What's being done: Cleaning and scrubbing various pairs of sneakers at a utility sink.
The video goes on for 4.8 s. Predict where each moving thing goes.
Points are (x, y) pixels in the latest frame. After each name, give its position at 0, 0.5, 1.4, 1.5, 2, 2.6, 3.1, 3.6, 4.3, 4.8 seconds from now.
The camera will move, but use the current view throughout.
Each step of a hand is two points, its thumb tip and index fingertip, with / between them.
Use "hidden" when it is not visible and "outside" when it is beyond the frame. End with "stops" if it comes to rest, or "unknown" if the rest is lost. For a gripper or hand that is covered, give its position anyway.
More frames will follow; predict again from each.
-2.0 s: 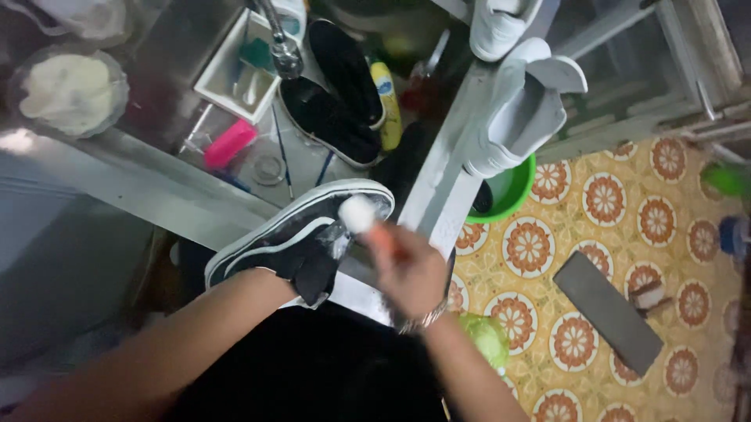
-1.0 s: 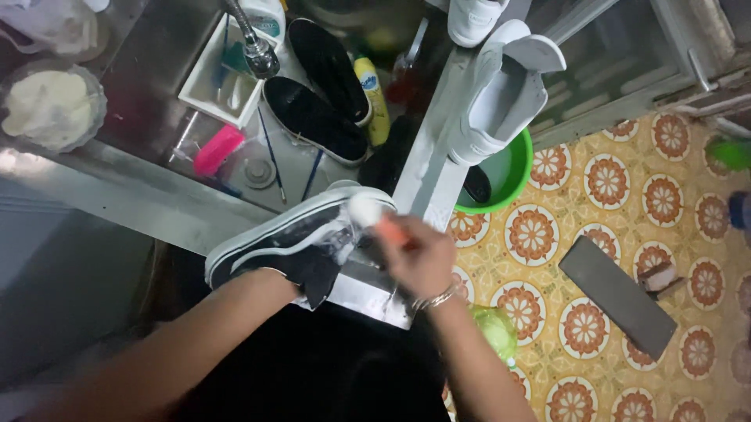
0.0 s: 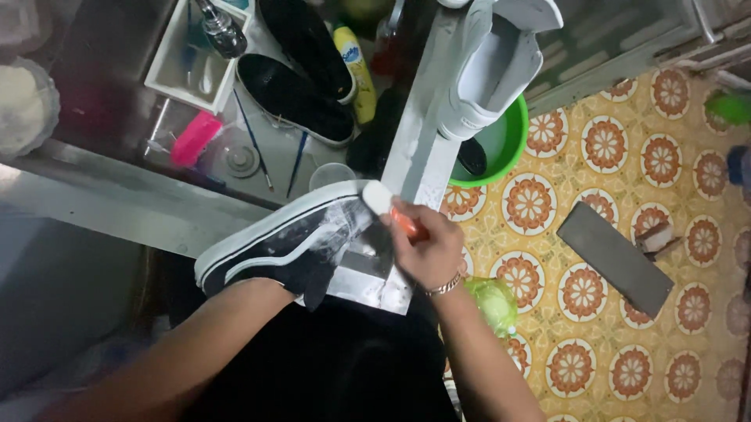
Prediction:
black sneaker with white stripe: (295, 240) (290, 243) (289, 224) (284, 229) (309, 237) hidden hidden hidden hidden hidden
orange-handled scrub brush: (393, 212) (355, 242) (351, 237) (370, 222) (362, 237) (354, 238) (368, 232) (325, 258) (316, 262) (344, 205)
left hand: (293, 238)/(300, 220) (293, 237)/(301, 218) (300, 238)/(306, 208) (310, 243)/(316, 213) (327, 260)/(346, 226) unknown
right hand: (378, 222)/(388, 209) (368, 243)/(375, 225) (357, 236)/(369, 226) (371, 225)/(380, 216) (371, 238)/(377, 223) (357, 245)/(367, 232) (361, 243)/(370, 228) (334, 256)/(341, 244) (322, 265)/(329, 242) (329, 224)/(342, 209)

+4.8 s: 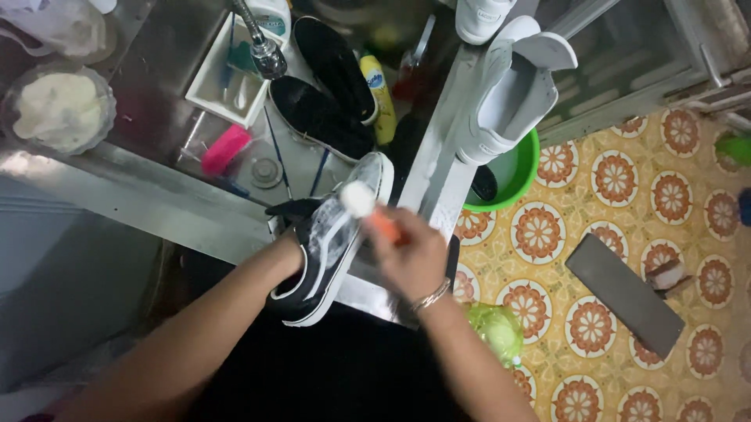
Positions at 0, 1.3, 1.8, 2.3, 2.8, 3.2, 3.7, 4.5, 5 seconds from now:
orange-handled scrub brush: (373, 215) (386, 212) (339, 259) (382, 210) (315, 289) (333, 272) (355, 223) (314, 280) (376, 222)
right hand: (358, 231)/(371, 218) (371, 231)/(380, 217) (347, 261)/(356, 246) (366, 229)/(374, 218) (326, 283)/(333, 261) (342, 275)/(342, 258) (348, 240)/(356, 217) (327, 281)/(333, 263) (367, 233)/(376, 219)

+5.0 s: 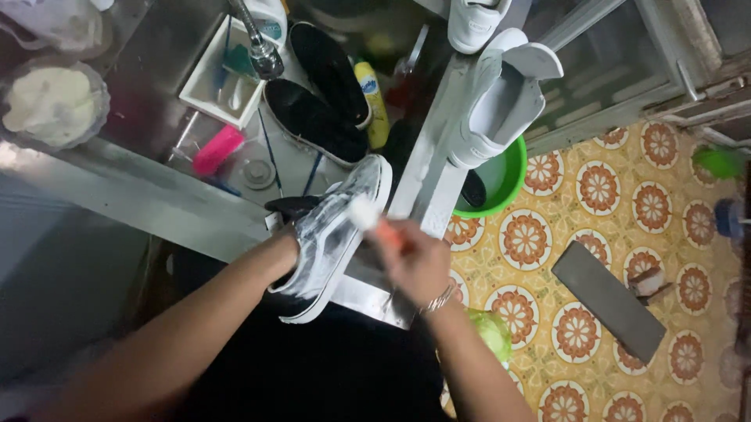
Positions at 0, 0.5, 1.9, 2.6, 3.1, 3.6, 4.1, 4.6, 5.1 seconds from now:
black sneaker with white stripe: (331, 238) (324, 224) (258, 206) (264, 195) (291, 185) (310, 198) (317, 198) (320, 210) (308, 229)
orange-handled scrub brush: (378, 226) (335, 266) (361, 190) (368, 187) (351, 243) (388, 232) (363, 250) (341, 276) (379, 242)
left hand: (311, 264)/(309, 247) (312, 265)/(308, 248) (320, 242)/(310, 220) (332, 219)/(321, 201) (329, 206)/(326, 194) (333, 194)/(333, 183) (323, 191)/(331, 185) (315, 216)/(328, 201) (325, 247)/(351, 214)
right hand: (368, 237)/(378, 224) (339, 274)/(349, 253) (368, 208)/(358, 193) (380, 206)/(370, 186) (352, 256)/(357, 238) (383, 240)/(395, 229) (364, 257)/(373, 244) (339, 286)/(354, 273) (374, 251)/(383, 237)

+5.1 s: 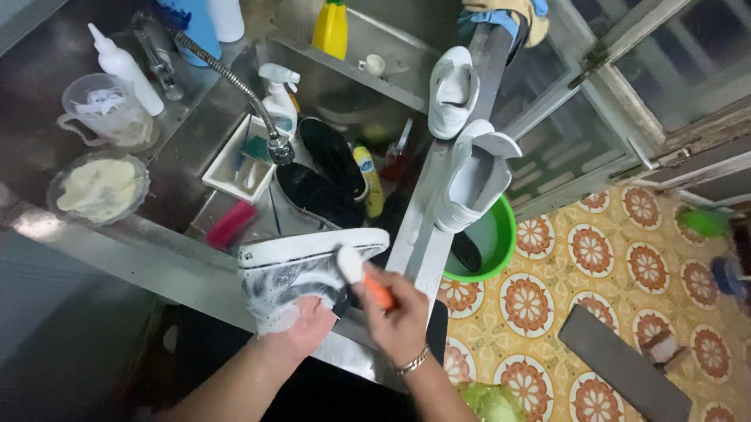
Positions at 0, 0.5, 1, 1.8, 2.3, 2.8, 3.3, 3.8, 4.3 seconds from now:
black sneaker with white stripe: (305, 268) (302, 264) (304, 265) (303, 262) (293, 273) (302, 272) (292, 271) (290, 270) (299, 271)
orange-handled scrub brush: (365, 279) (340, 307) (389, 271) (349, 314) (380, 268) (326, 305) (371, 273) (355, 303) (351, 300)
left hand: (319, 283)/(341, 257) (327, 299)/(331, 263) (330, 299)/(334, 264) (282, 273)/(319, 251) (308, 288)/(329, 266) (273, 279)/(303, 267) (313, 314)/(315, 289) (307, 312)/(304, 310) (312, 311)/(312, 311)
right hand: (360, 286)/(368, 274) (336, 318)/(345, 300) (383, 275)/(393, 265) (346, 321)/(360, 309) (376, 274)/(384, 264) (326, 313)/(331, 293) (364, 278)/(370, 268) (350, 312)/(362, 305) (352, 311)/(359, 296)

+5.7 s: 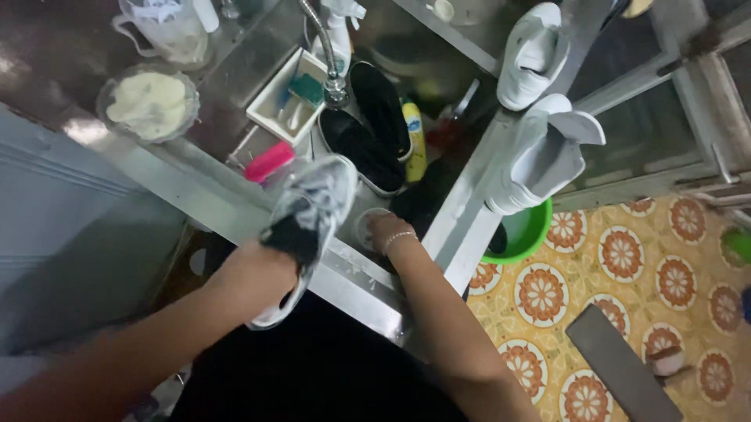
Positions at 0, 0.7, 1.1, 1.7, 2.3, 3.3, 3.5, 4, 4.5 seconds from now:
black sneaker with white stripe: (302, 230) (307, 236) (353, 235) (363, 237) stops
orange-handled scrub brush: hidden (382, 251) (363, 263) (349, 278) (358, 266) (368, 270) (397, 244) (348, 289) (403, 241)
left hand: (309, 282)/(317, 264) (313, 249)/(329, 244) (325, 218)/(370, 229) (325, 217)/(371, 234) (327, 215)/(369, 227) (334, 212)/(380, 229) (332, 213)/(377, 225) stops
right hand: (372, 237)/(368, 220) (386, 265)/(386, 246) (361, 276)/(371, 263) (351, 290)/(357, 273) (362, 279)/(373, 270) (366, 275)/(375, 265) (390, 246)/(396, 243) (345, 292)/(353, 293) (402, 239)/(401, 234)

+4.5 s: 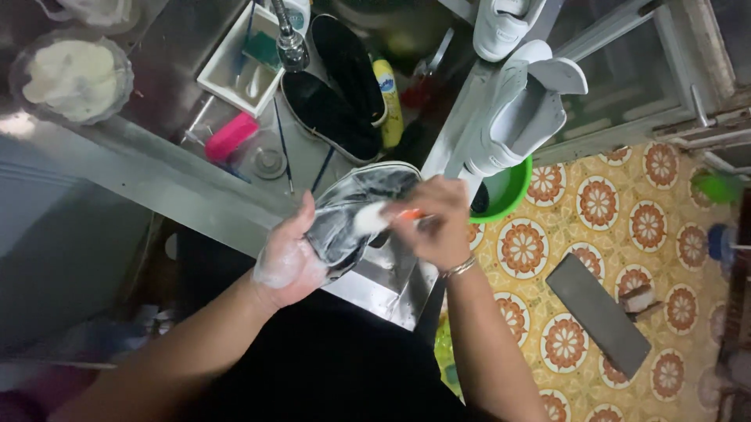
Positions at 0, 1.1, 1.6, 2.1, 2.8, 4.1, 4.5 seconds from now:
orange-handled scrub brush: (391, 217) (364, 241) (397, 215) (375, 234) (437, 206) (384, 243) (386, 248)
left hand: (308, 195)/(360, 206) (352, 262)/(359, 232) (347, 266)/(360, 238) (337, 272)/(344, 264) (345, 251)/(360, 241) (328, 254)/(345, 247) (325, 218)/(346, 211)
right hand: (389, 215)/(388, 210) (358, 252)/(372, 243) (388, 220)/(400, 214) (372, 244)/(389, 235) (431, 204)/(439, 202) (390, 256)/(395, 244) (390, 257)/(393, 249)

